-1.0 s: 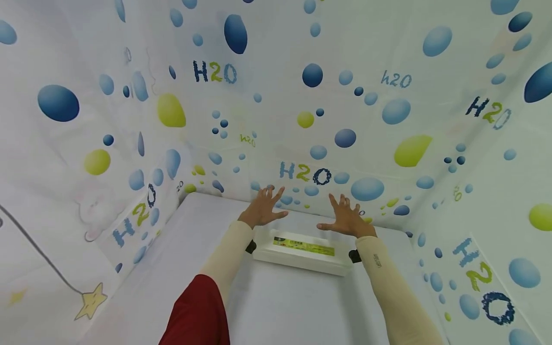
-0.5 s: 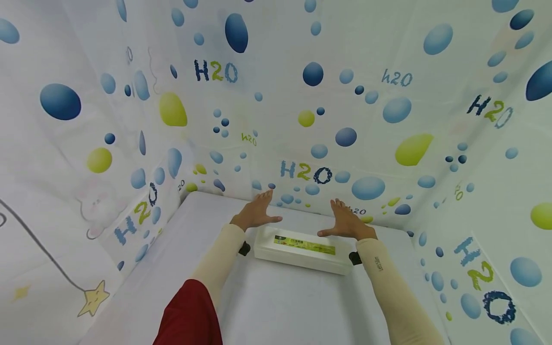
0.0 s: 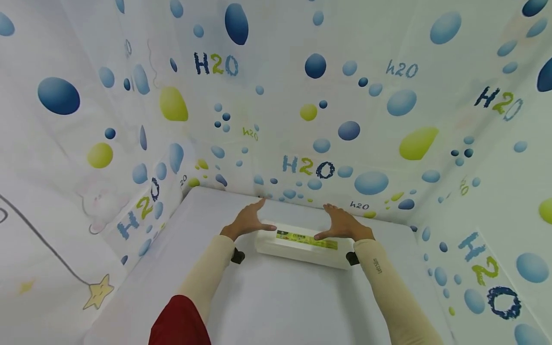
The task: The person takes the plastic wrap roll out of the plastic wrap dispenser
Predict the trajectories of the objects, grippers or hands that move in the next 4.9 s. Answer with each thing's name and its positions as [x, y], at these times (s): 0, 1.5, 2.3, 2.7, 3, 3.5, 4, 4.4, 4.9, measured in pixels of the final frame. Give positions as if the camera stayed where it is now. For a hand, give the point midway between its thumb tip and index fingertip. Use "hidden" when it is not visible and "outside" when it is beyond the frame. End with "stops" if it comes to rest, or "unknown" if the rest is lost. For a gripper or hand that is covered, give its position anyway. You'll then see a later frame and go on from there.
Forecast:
white dispenser lid with green label: [307, 241] [306, 240] [307, 241] [307, 240] [308, 238] [319, 231] [321, 230] [324, 231] [327, 228]
left hand: [263, 214] [259, 236] stops
right hand: [313, 222] [302, 242] [302, 243] [303, 244] [303, 241] [316, 235] [318, 233] [320, 235] [323, 234]

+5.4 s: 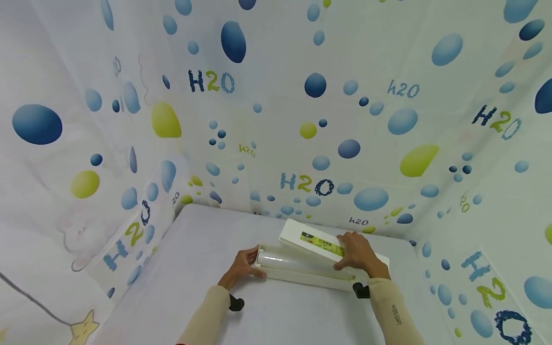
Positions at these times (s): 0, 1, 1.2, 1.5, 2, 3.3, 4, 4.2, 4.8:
white dispenser lid with green label: [333, 248] [340, 250] [341, 252] [341, 252] [344, 252] [351, 255] [354, 255] [356, 256] [360, 257]
right hand: [328, 254] [335, 256] [336, 258] [336, 260] [339, 263] [346, 264] [347, 265] stops

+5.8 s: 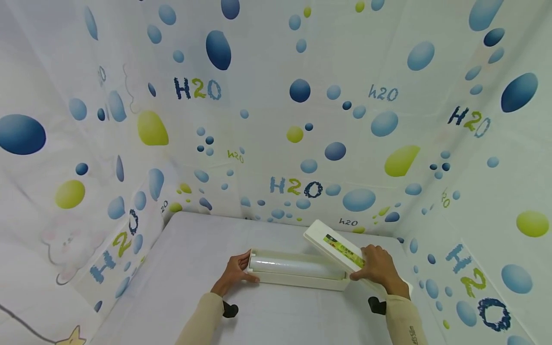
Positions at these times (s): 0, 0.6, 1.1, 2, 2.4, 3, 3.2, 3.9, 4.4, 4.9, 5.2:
white dispenser lid with green label: [354, 258] [358, 260] [358, 261] [361, 263] [364, 264] [366, 265] [368, 265] [370, 267] [374, 267] stops
right hand: [348, 267] [350, 268] [351, 270] [353, 274] [355, 274] [358, 275] [360, 275] [363, 277] stops

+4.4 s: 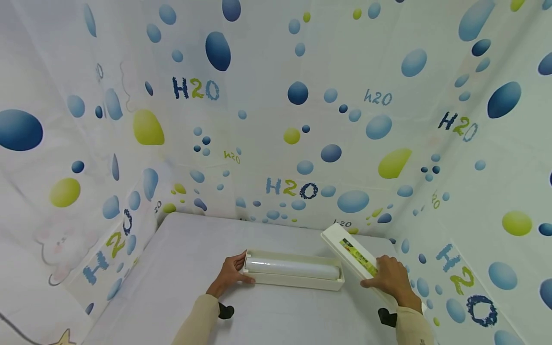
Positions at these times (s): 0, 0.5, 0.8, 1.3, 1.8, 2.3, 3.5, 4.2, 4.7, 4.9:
white dispenser lid with green label: [368, 266] [367, 267] [369, 268] [370, 271] [373, 272] [377, 274] [382, 276] [383, 280] [384, 281] [385, 283]
right hand: [360, 277] [359, 276] [361, 278] [363, 281] [365, 283] [369, 284] [373, 287] [374, 290] stops

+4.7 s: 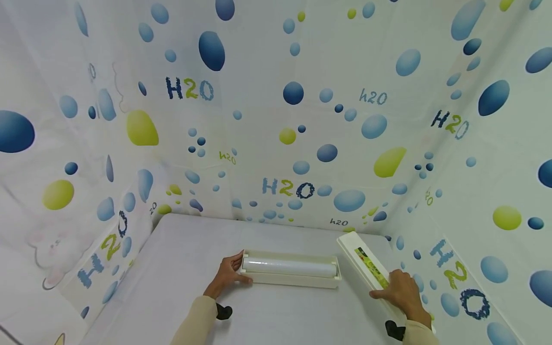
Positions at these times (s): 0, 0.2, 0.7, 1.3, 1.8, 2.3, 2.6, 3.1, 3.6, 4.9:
white dispenser lid with green label: [380, 278] [381, 280] [382, 281] [381, 283] [381, 286] [381, 288] [381, 290] [379, 292] [380, 295] [376, 300]
right hand: [371, 289] [372, 290] [373, 292] [373, 294] [372, 295] [373, 298] [372, 299] [371, 302] [372, 304] [368, 309]

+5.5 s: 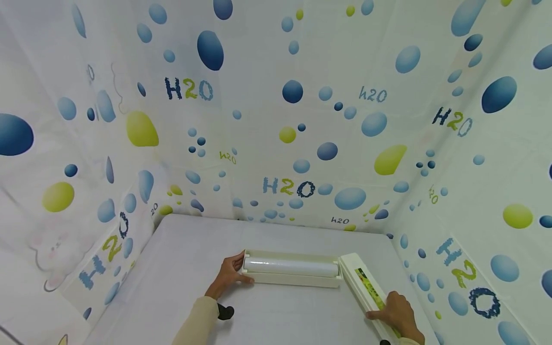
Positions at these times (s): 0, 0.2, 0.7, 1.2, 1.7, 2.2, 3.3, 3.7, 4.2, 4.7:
right hand: [370, 312] [369, 312] [369, 314] [368, 315] [368, 316] [367, 315] [365, 318] [364, 320] [366, 270] [349, 227]

